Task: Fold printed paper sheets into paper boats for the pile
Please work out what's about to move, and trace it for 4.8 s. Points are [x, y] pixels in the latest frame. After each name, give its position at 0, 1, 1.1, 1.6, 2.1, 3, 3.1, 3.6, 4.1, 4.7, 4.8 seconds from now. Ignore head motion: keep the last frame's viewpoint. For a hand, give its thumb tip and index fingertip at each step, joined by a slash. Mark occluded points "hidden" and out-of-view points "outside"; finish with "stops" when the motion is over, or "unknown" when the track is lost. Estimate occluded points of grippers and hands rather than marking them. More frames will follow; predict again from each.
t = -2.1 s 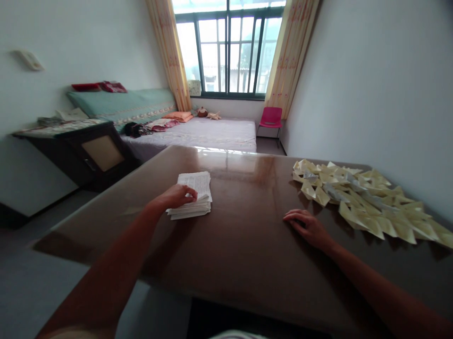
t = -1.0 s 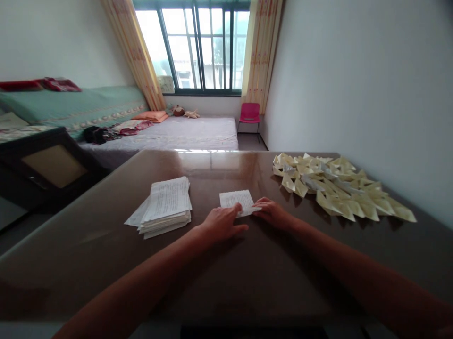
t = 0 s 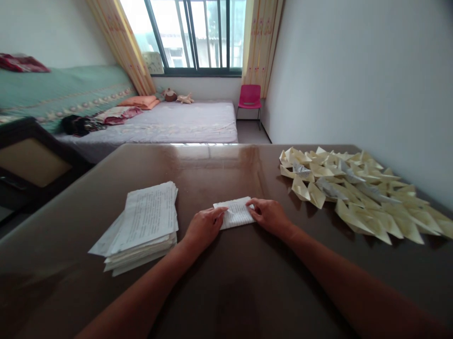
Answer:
printed white paper sheet: [235, 213] [234, 212] [233, 211] [236, 213] [236, 212] [236, 207] [237, 206] [232, 214] [236, 221] [235, 203] [235, 203]
left hand: [224, 214]/[228, 211] [227, 234]/[239, 222] [227, 235]/[237, 223] [219, 240]/[225, 225] [230, 230]/[227, 221] [227, 222]/[230, 212] [227, 222]/[230, 212] [227, 220]/[231, 202] [224, 224]/[232, 219] [226, 226]/[236, 221] [225, 227]/[235, 222]
right hand: [250, 210]/[247, 206] [251, 211]/[246, 208] [246, 222]/[243, 220] [260, 232]/[258, 235] [249, 217]/[250, 194] [250, 200]/[246, 198] [252, 198]/[249, 197] [243, 236]/[241, 234] [248, 217]/[241, 209] [252, 220]/[246, 219] [253, 219]/[247, 218]

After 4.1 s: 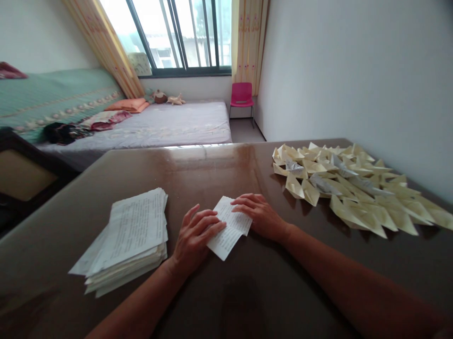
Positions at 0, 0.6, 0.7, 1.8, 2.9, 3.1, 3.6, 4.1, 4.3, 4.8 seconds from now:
printed white paper sheet: [229, 226] [227, 207] [227, 207] [228, 208] [226, 211] [227, 220] [230, 214] stops
left hand: [215, 231]/[224, 225] [219, 232]/[229, 226] [218, 233]/[228, 227] [215, 225]/[214, 220] [220, 228]/[226, 218] [219, 228]/[227, 219] [222, 233]/[224, 232] [219, 228]/[219, 231] [220, 229]/[221, 221] [231, 241]/[231, 221]
right hand: [241, 221]/[234, 213] [246, 223]/[240, 223] [247, 222]/[240, 222] [246, 208]/[242, 197] [243, 221]/[241, 220] [240, 235]/[233, 229] [242, 217]/[243, 221] [238, 208]/[243, 210] stops

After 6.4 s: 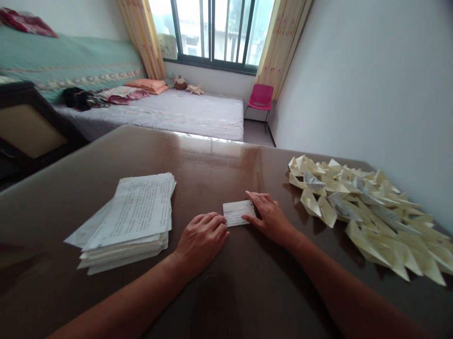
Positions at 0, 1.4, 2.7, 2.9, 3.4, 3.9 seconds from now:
left hand: [228, 233]/[228, 228] [222, 221]/[230, 208] [221, 230]/[228, 226] [221, 231]/[228, 226] [223, 234]/[232, 224] [223, 234]/[233, 224]
right hand: [245, 217]/[246, 195] [248, 204]/[247, 193] [242, 221]/[252, 227] [242, 221]/[252, 226] [242, 219]/[252, 225] [246, 234]/[238, 226]

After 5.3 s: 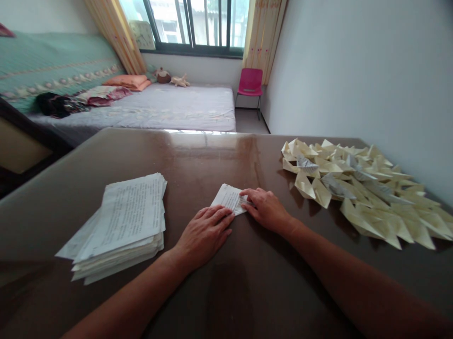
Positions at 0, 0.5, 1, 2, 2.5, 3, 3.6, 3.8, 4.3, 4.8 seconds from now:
left hand: [230, 230]/[237, 216] [230, 229]/[240, 216] [219, 219]/[226, 202] [217, 220]/[217, 222] [213, 225]/[220, 218] [215, 218]/[214, 221] [225, 217]/[224, 222] [223, 211]/[220, 213] [222, 209]/[221, 202] [223, 211]/[223, 201]
right hand: [244, 204]/[241, 196] [241, 209]/[240, 206] [244, 211]/[238, 211] [238, 215]/[234, 209] [238, 213]/[238, 213] [236, 215]/[235, 213] [239, 217]/[237, 217] [237, 212]/[239, 213] stops

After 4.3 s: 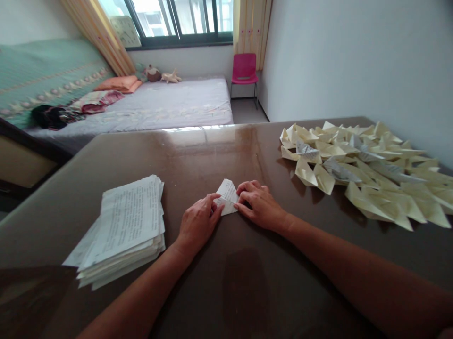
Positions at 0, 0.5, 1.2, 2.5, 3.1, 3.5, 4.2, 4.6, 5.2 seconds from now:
printed white paper sheet: [226, 198] [226, 198] [229, 197] [223, 203] [236, 207] [234, 213] [230, 215] stops
left hand: [221, 206]/[219, 198] [221, 207]/[222, 197] [230, 218]/[236, 205] [215, 209]/[220, 197] [223, 219]/[228, 212] [227, 225]/[228, 211] [219, 232]/[225, 219] [219, 231]/[225, 223] [218, 235]/[222, 232]
right hand: [235, 206]/[241, 208] [235, 207]/[241, 208] [244, 195]/[239, 197] [237, 202]/[232, 203] [245, 193]/[231, 195] [244, 213]/[233, 205] [244, 224]/[237, 214] [243, 221]/[237, 214] [246, 224]/[245, 223]

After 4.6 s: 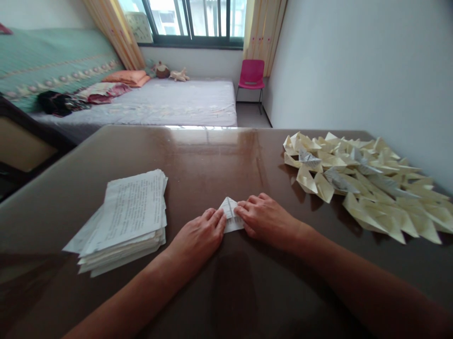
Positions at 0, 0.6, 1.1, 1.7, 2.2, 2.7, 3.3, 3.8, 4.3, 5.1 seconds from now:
left hand: [219, 229]/[225, 221] [218, 232]/[222, 231] [230, 229]/[230, 220] [225, 225]/[229, 219] [218, 214]/[218, 217] [217, 215]/[223, 206] [225, 230]/[234, 217] [206, 224]/[213, 219] [208, 223]/[211, 227] [220, 226]/[227, 218]
right hand: [243, 221]/[237, 214] [246, 224]/[245, 223] [248, 219]/[244, 217] [243, 222]/[239, 215] [244, 210]/[246, 214] [244, 209]/[245, 207] [244, 224]/[237, 219] [254, 219]/[251, 220] [239, 216]/[241, 210] [228, 236]/[214, 224]

